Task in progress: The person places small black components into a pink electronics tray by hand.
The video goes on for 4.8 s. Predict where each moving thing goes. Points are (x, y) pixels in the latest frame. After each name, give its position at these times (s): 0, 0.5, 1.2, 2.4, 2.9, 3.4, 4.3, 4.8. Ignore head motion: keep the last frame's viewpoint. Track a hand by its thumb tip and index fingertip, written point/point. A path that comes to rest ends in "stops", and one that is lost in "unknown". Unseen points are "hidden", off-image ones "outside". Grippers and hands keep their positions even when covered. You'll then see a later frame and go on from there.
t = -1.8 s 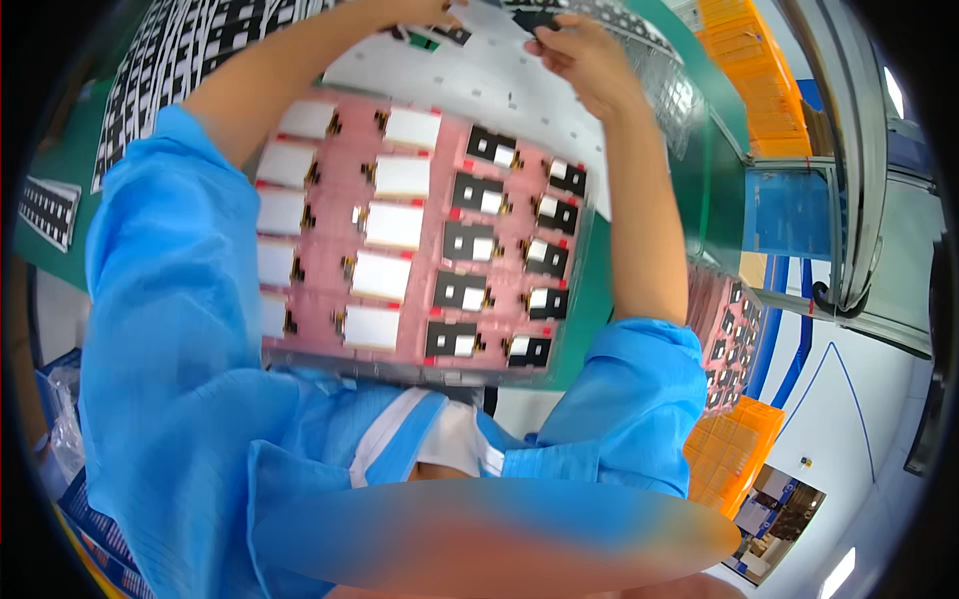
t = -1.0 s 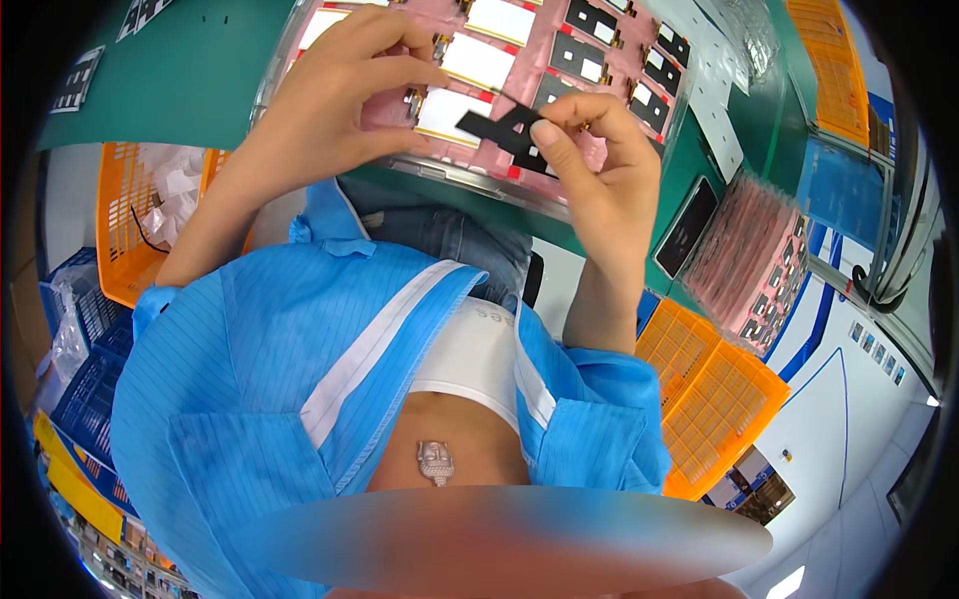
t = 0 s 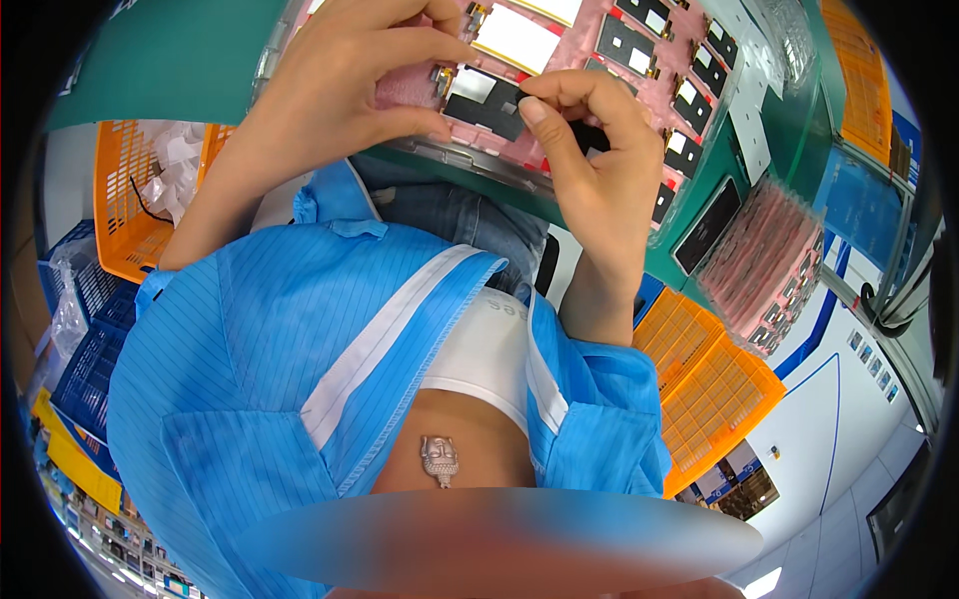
left hand: (451, 139)/(457, 71) (451, 140)/(458, 71) (446, 145)/(454, 80) (410, 94)/(458, 22) outside outside outside outside
right hand: (519, 108)/(523, 98) (514, 109)/(520, 94) (512, 105)/(518, 87) outside outside outside outside outside

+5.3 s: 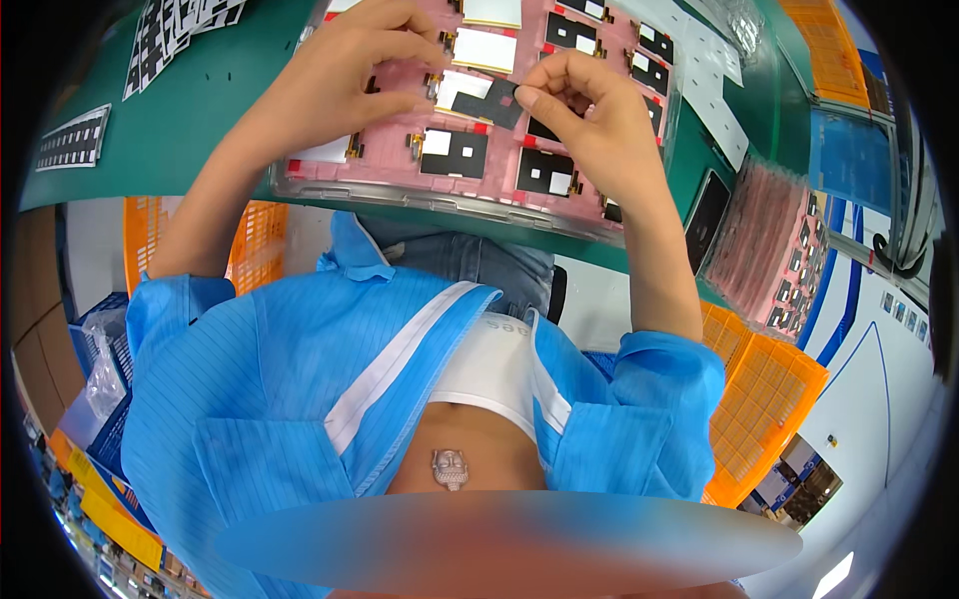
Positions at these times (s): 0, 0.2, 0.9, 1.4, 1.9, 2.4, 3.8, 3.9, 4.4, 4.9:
black die-cut adhesive film: (491, 102) (486, 100) (473, 102) (466, 102) (478, 101) stops
left hand: (406, 104)/(439, 65) (417, 108)/(448, 67) (424, 133)/(438, 75) (426, 121)/(445, 67) (417, 121)/(440, 70) (419, 123)/(444, 71) (426, 116)/(451, 69) (427, 114)/(452, 69) (422, 123)/(442, 69) unknown

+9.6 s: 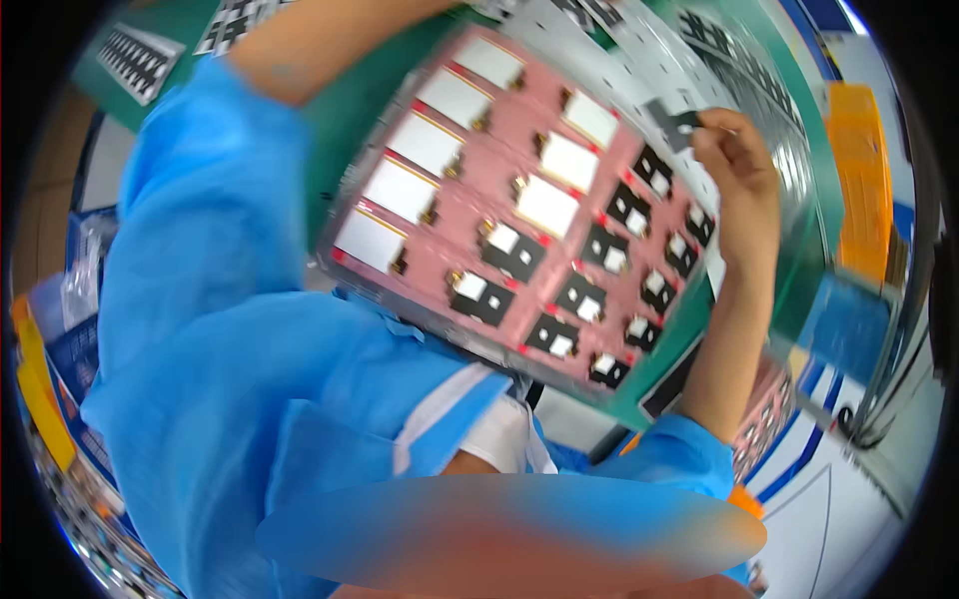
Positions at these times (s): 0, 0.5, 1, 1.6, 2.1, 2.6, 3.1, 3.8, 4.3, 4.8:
black die-cut adhesive film: (674, 124) (573, 226) (561, 216) (554, 216) (554, 216) (553, 214) stops
left hand: (608, 11)/outside (489, 200)/(530, 167) (511, 222)/(535, 193) (502, 224)/(528, 187) (498, 215)/(533, 173) (497, 214)/(532, 172) (496, 212)/(530, 170) stops
right hand: (697, 139)/(697, 117) (598, 221)/(610, 198) (585, 216)/(584, 197) (575, 218)/(578, 206) (574, 216)/(576, 206) (572, 215)/(575, 207) (574, 214)/(575, 204) (569, 214)/(574, 204) stops

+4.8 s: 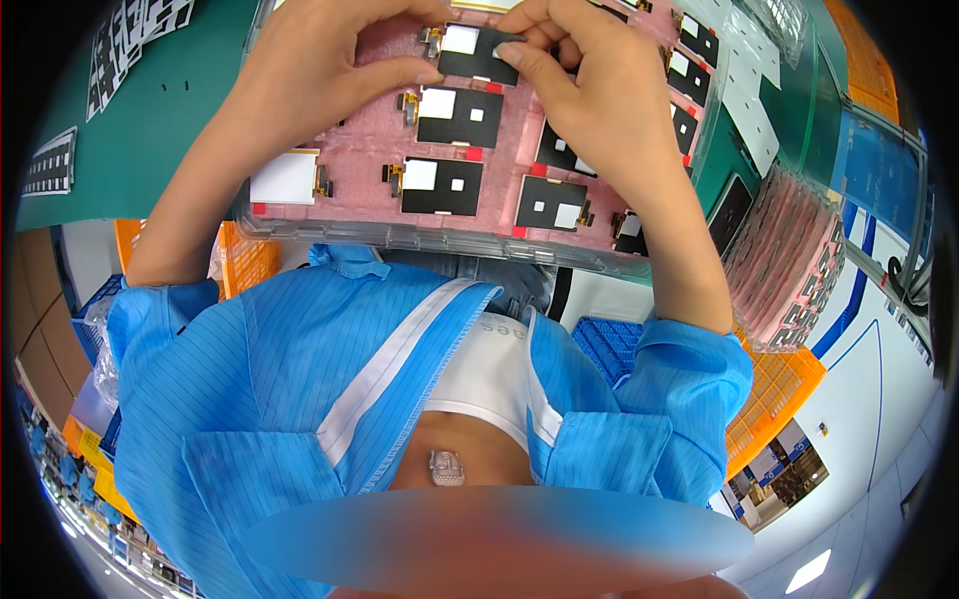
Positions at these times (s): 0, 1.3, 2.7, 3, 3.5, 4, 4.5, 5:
left hand: (420, 78)/(437, 14) outside outside (427, 17)/outside (429, 18)/outside (430, 22)/outside stops
right hand: (515, 51)/(518, 27) outside outside outside outside outside outside outside

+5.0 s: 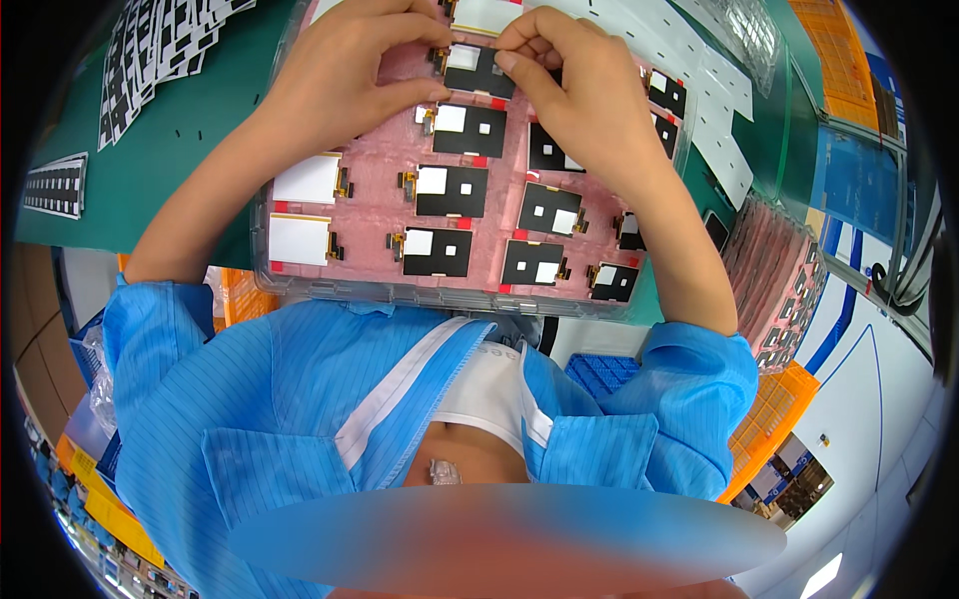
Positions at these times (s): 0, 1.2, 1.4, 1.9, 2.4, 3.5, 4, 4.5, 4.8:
black die-cut adhesive film: hidden hidden hidden outside outside (536, 15) (506, 15) (498, 14) (497, 15)
left hand: (425, 95)/(438, 43) (429, 94)/(444, 45) (423, 87)/(450, 35) outside outside (418, 17)/outside (424, 33)/outside (427, 40)/(441, 1) (428, 41)/outside
right hand: (509, 59)/(516, 53) (519, 52)/(538, 40) (521, 46)/(531, 37) outside outside (549, 11)/outside (523, 14)/(522, 6) (514, 18)/(514, 14) (512, 19)/(513, 15)

